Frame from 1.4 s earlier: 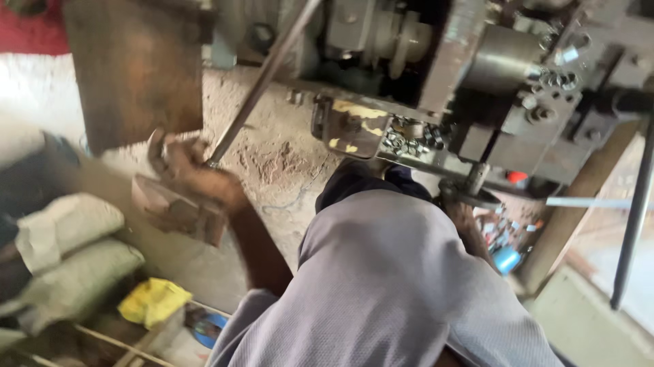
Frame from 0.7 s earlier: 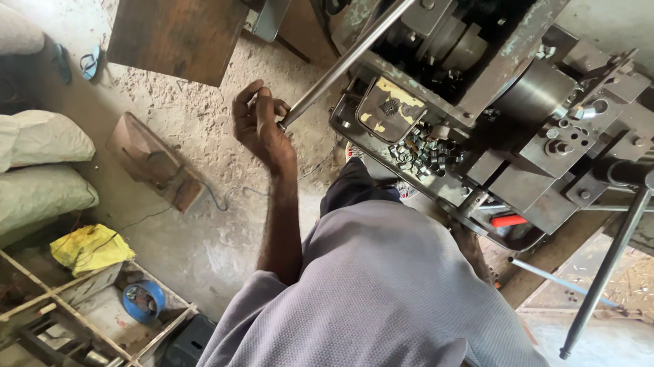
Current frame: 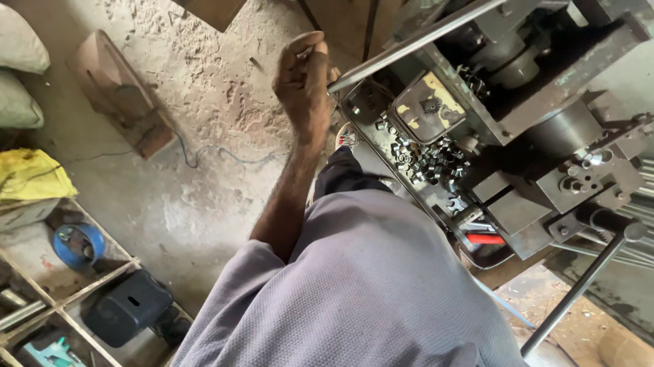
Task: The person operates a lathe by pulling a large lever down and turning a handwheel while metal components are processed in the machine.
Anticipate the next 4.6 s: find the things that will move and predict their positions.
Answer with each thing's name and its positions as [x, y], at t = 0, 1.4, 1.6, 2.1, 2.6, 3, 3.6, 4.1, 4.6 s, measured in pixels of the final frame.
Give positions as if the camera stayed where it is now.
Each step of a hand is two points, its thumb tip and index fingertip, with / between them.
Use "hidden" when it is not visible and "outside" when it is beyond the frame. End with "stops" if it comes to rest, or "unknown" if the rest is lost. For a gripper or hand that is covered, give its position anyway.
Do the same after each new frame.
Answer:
long steel lever: [414, 43] [466, 23] [460, 23] [460, 21] [419, 19] outside outside outside outside
round metal handwheel: [450, 226] [443, 235] [441, 234] [434, 230] [427, 226] [425, 229] [433, 229] [445, 226] [450, 225]
left hand: [319, 50]/[316, 38] [368, 82]/[377, 57] [365, 83]/[375, 55] [366, 61]/[369, 54] [323, 12]/outside outside outside outside outside
right hand: [437, 202]/[436, 198] [428, 219]/[425, 219] [425, 217]/[422, 217] [415, 222]/[421, 218] [417, 217]/[418, 214] [414, 217]/[416, 214] [420, 212]/[421, 209] [422, 205]/[412, 213] [453, 230]/[426, 235]

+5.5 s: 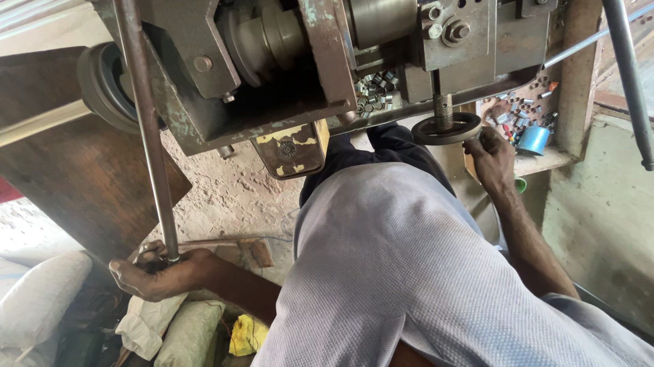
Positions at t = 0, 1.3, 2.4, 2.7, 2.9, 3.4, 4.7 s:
long steel lever: [148, 120] [148, 125] [162, 146] [188, 165] [191, 178] [193, 190] [177, 170]
round metal handwheel: [447, 128] [445, 130] [439, 123] [437, 129] [429, 125] [415, 111] [423, 121]
left hand: [123, 269]/[124, 252] [129, 270]/[121, 254] [150, 257]/[138, 258] [169, 247]/[167, 244] [179, 241]/[175, 238] [186, 233]/[181, 229] [176, 242]/[178, 237]
right hand: [469, 136]/[470, 138] [467, 131]/[468, 136] [427, 152]/[421, 165] [435, 130]/[433, 139] [412, 131]/[413, 138] [382, 124]/[388, 126] [396, 126]/[402, 124]

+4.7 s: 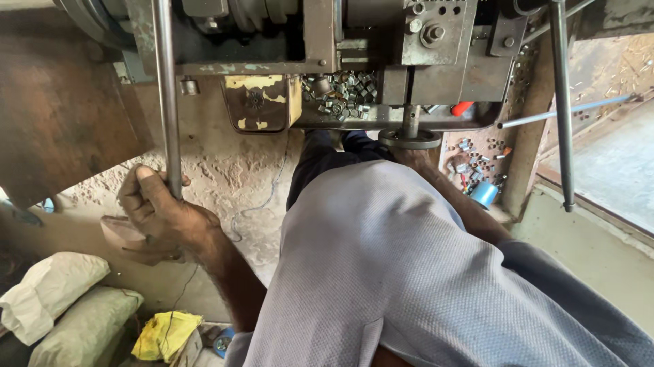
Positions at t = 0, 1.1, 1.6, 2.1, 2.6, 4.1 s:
right hand: [382, 143]/[387, 145] [379, 143]/[388, 143] [439, 166]/[439, 166] outside unknown

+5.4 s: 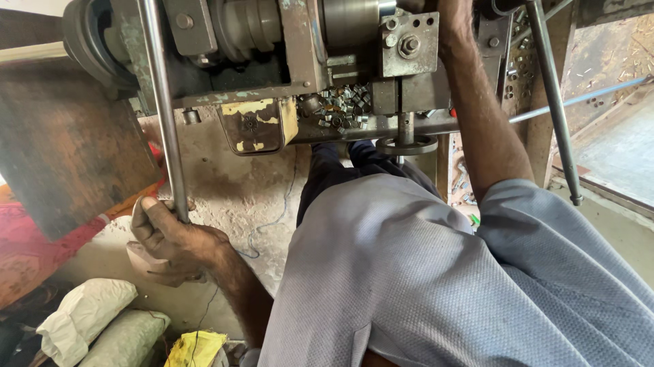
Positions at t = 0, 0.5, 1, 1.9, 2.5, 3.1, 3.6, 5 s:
long steel lever: [165, 107] [172, 124] [160, 126] [139, 103] [145, 118] [146, 101] [142, 87] [130, 77]
left hand: [146, 206]/[148, 201] [151, 211]/[154, 207] [126, 206]/[127, 204] [92, 202]/[101, 195] [106, 205]/[119, 202] [108, 202]/[120, 200] [83, 207]/[104, 192] [24, 206]/[42, 200]
right hand: outside/[409, 12] outside/[425, 3] [447, 154]/[455, 158] [273, 280]/[314, 291] [150, 366]/outside [199, 248]/[227, 255] [407, 171]/[418, 164] [369, 157]/[373, 158]

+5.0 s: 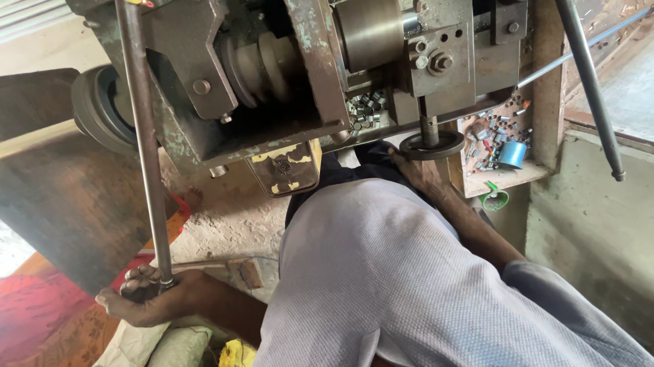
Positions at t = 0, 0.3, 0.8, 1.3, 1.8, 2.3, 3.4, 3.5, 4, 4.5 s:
long steel lever: [148, 143] [142, 138] [141, 137] [143, 142] [139, 137] [140, 136] [141, 137] [140, 139] [160, 145] [166, 148]
left hand: [100, 301]/[112, 288] [95, 298]/[112, 287] [99, 295]/[110, 286] [101, 296]/[116, 287] [102, 295]/[104, 280] [103, 293]/[106, 280] [104, 291]/[106, 277] [105, 291]/[105, 277] [170, 265]/[141, 289] [183, 267]/[149, 277]
right hand: [391, 156]/[394, 154] [408, 165]/[405, 163] [414, 165]/[411, 164] [413, 166]/[410, 169] [479, 134]/[449, 156] [487, 125]/[459, 155] [398, 156]/[403, 164] [410, 150]/[411, 148] [428, 149]/[428, 145] [417, 147]/[416, 141]

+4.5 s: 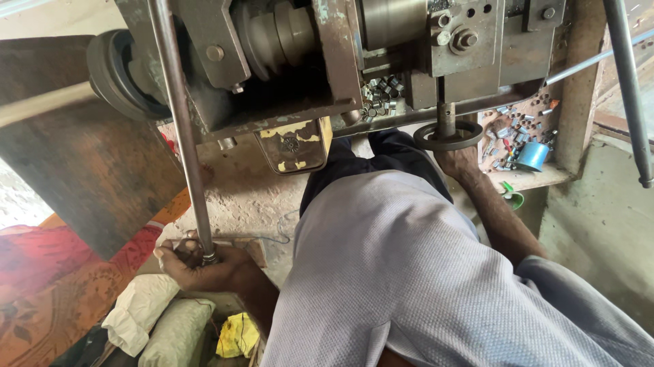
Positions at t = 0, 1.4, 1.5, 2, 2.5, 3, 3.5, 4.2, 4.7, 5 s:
long steel lever: [183, 122] [165, 114] [162, 112] [161, 111] [163, 110] [159, 113] stops
left hand: [193, 242]/[160, 249] [119, 265]/[122, 249] [119, 265]/[122, 249] [117, 266]/[120, 249] [119, 263]/[123, 247] [123, 266]/[122, 247] [126, 266]/[138, 248] [121, 265]/[124, 248] stops
right hand: [436, 140]/[436, 134] [506, 126]/[471, 144] [508, 126]/[475, 149] [512, 122]/[481, 150] [486, 135]/[463, 158] [444, 159]/[438, 165] [419, 145]/[423, 151] [493, 131]/[461, 143] [512, 124]/[483, 150] [511, 121]/[484, 148]

